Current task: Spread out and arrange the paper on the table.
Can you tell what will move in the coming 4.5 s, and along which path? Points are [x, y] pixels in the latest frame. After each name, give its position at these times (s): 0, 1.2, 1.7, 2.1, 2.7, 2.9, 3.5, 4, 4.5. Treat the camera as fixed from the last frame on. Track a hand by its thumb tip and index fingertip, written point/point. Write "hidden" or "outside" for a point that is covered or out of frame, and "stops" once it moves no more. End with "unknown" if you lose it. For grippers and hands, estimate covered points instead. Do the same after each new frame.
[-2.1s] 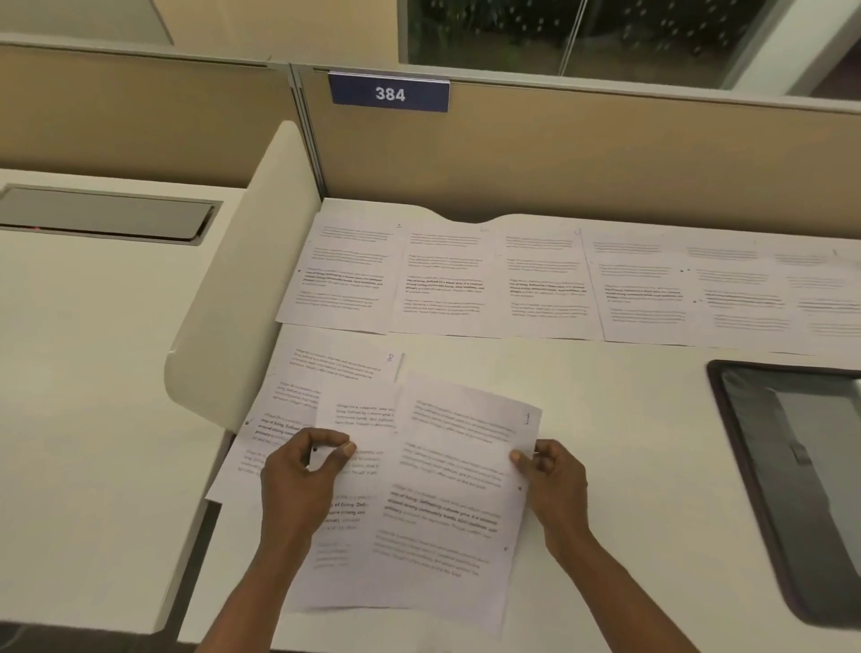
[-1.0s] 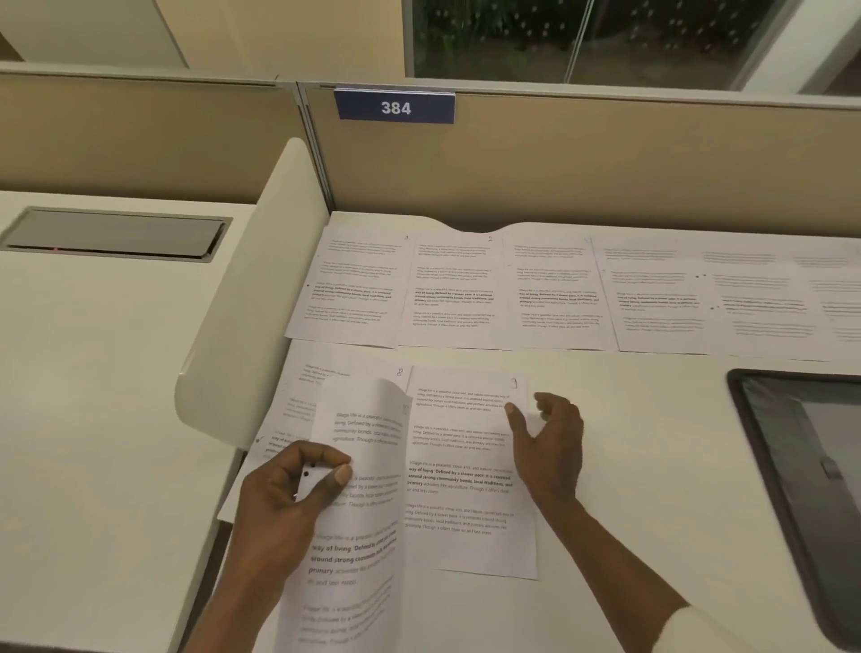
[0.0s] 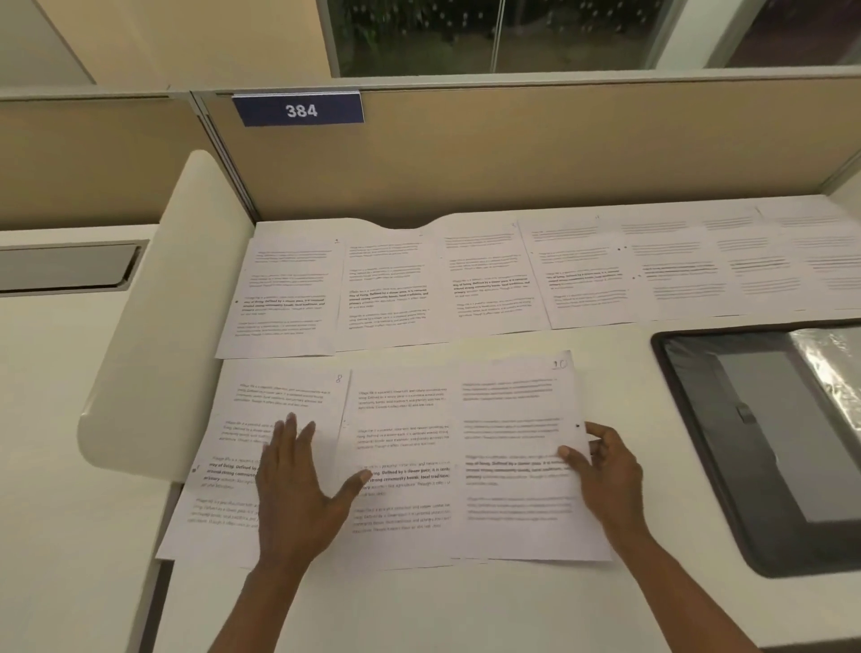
printed sheet numbered 10: [525, 460] [533, 434] stops
printed sheet numbered 1: [284, 292] [284, 292] [284, 292] [284, 292] [284, 292] [284, 296] [283, 301] [289, 295] [307, 293]
left hand: [365, 469]/[310, 426] [383, 482]/[307, 443] [392, 446]/[380, 460] [337, 401]/[323, 423] [273, 325]/[228, 314] [284, 329]/[236, 319] [304, 338]/[243, 326] [296, 320]/[248, 329] [297, 329]/[250, 335]
right hand: [560, 450]/[579, 430] [540, 471]/[548, 434] [526, 450]/[524, 444] [437, 394]/[437, 391] [318, 319]/[341, 312] [312, 327]/[344, 318] [313, 336]/[346, 317] [291, 301]/[323, 316] [330, 302]/[335, 300]

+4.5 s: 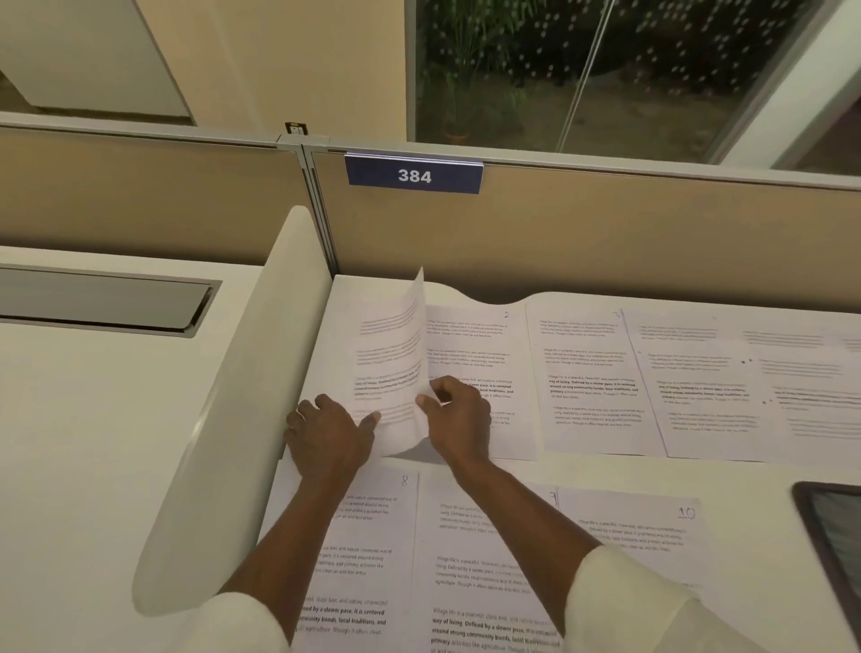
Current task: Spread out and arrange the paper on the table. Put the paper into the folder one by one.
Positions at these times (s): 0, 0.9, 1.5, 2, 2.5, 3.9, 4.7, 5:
printed sheet numbered 1: [390, 374] [686, 650] outside outside outside outside outside outside
left hand: [374, 416]/[320, 414] [618, 586]/[586, 626] outside outside outside outside outside outside
right hand: [420, 396]/[426, 393] outside/[711, 636] outside outside outside outside outside outside

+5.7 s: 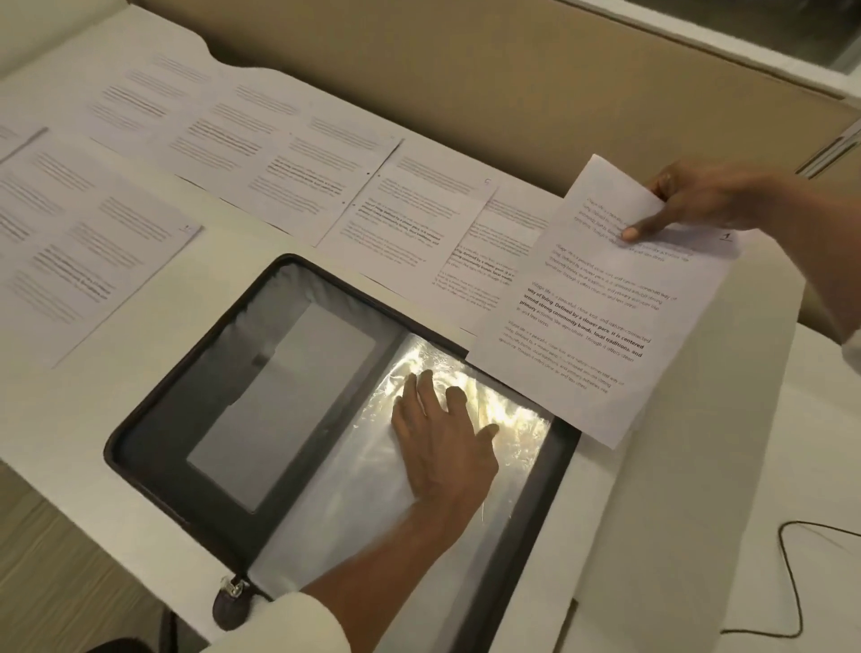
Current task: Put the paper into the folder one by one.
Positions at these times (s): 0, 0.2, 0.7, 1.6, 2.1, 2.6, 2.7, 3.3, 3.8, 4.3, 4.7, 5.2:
printed sheet numbered 1: [603, 303] [596, 300] [595, 294] [529, 300] [515, 294] [498, 293] [499, 290] [500, 310] [488, 307] stops
left hand: [495, 420]/[458, 402] [471, 412]/[461, 411] [481, 415]/[468, 426] [486, 429]/[451, 423] [538, 520]/[478, 437] [510, 488]/[459, 394] [510, 488]/[459, 395] [502, 463]/[454, 380] [498, 453]/[450, 377] [494, 448]/[448, 377] [491, 463]/[448, 380] [482, 479]/[448, 393]
right hand: [622, 245]/[619, 238] [615, 245]/[613, 239] [603, 231]/[602, 225] [532, 243]/[534, 230] [521, 236]/[527, 224] [504, 241]/[508, 235] [505, 238]/[509, 233] [529, 234]/[536, 237] [543, 296]/[543, 289] [535, 377]/[541, 370] [534, 362]/[540, 360] [531, 373]/[540, 366]

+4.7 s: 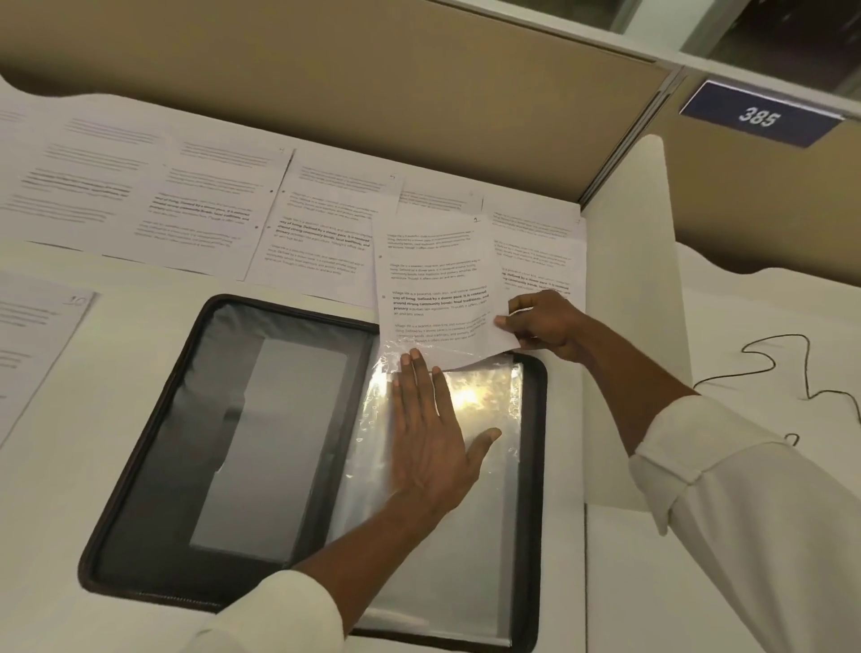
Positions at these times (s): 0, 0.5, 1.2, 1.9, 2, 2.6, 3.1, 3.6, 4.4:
printed sheet numbered 1: [441, 289] [441, 289] [444, 296] [452, 304] [454, 309] [452, 328] [446, 354] [442, 372] [439, 385]
left hand: [494, 421]/[431, 365] [491, 438]/[434, 377] [489, 435]/[439, 374] [455, 377]/[411, 340] [417, 327]/[381, 308] [393, 318]/[381, 300] [396, 324]/[384, 308] [396, 320]/[382, 303] [438, 477]/[369, 399]
right hand: [496, 325]/[498, 321] [495, 335]/[499, 326] [486, 318]/[499, 324] [493, 326]/[500, 317] [494, 330]/[501, 321] [505, 317]/[511, 322] [498, 335]/[507, 334] [492, 336]/[499, 328] [446, 297]/[435, 289]

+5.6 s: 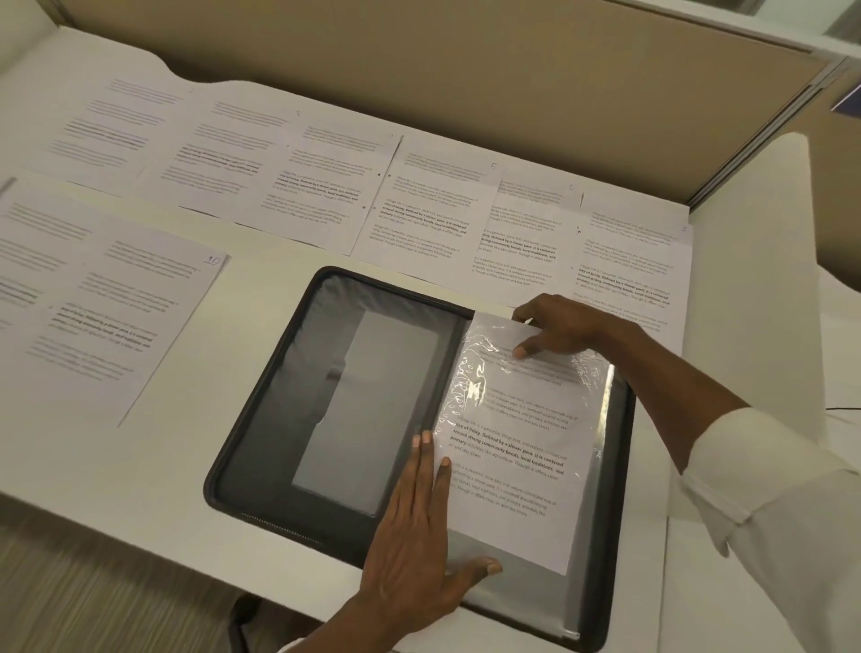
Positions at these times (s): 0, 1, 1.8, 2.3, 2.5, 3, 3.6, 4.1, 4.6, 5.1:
printed sheet numbered 1: [518, 438] [508, 471] [510, 487] [496, 482] [496, 482] [470, 476] [457, 475] [310, 442] [304, 429] [344, 348]
clear plastic folder sleeve: [511, 464] [511, 464] [511, 464] [511, 464] [511, 464] [473, 463] [462, 459] [323, 430] [313, 420] [348, 333]
left hand: [501, 554]/[446, 453] [499, 585]/[449, 479] [488, 575]/[452, 479] [429, 501]/[387, 411] [422, 508]/[386, 416] [388, 504]/[349, 415] [375, 490]/[339, 410] [255, 375]/[318, 406] [267, 362]/[270, 398] [263, 395]/[240, 394]
right hand: [514, 356]/[512, 340] [508, 374]/[505, 357] [534, 381]/[554, 357] [557, 404]/[591, 360] [558, 419]/[617, 389] [520, 412]/[561, 378] [495, 462]/[506, 450] [295, 426]/[303, 404] [373, 460]/[379, 432] [478, 460]/[511, 443]

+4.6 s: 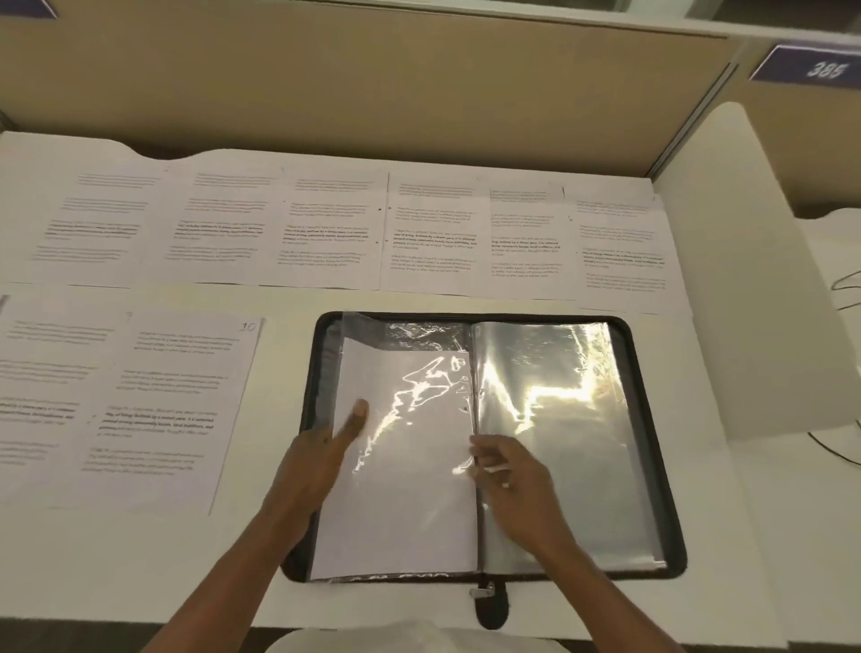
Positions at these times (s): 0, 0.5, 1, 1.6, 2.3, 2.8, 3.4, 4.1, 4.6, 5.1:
printed sheet numbered 1: [401, 460] [387, 377] stops
printed sheet numbered 2: [97, 226] [97, 226] [97, 226] [97, 226] [97, 226] [97, 226] [98, 225] [98, 219] [34, 229] [167, 388]
clear plastic folder sleeve: [400, 451] [384, 362] stops
left hand: [364, 404]/[362, 440] [347, 441]/[324, 447] [303, 464]/[287, 487] [236, 453]/[222, 474] [78, 395]/[62, 415] outside [63, 214]/[28, 222] [46, 225]/[41, 222] outside [111, 345]/[117, 329]
right hand: [474, 469]/[472, 442] [560, 441]/[583, 418] [497, 431]/[514, 404] [328, 430]/[317, 424] [113, 377]/[109, 370] [59, 245]/[97, 239] [101, 248]/[133, 248] [107, 243]/[145, 236] [74, 238]/[100, 235] [207, 401]/[234, 391]

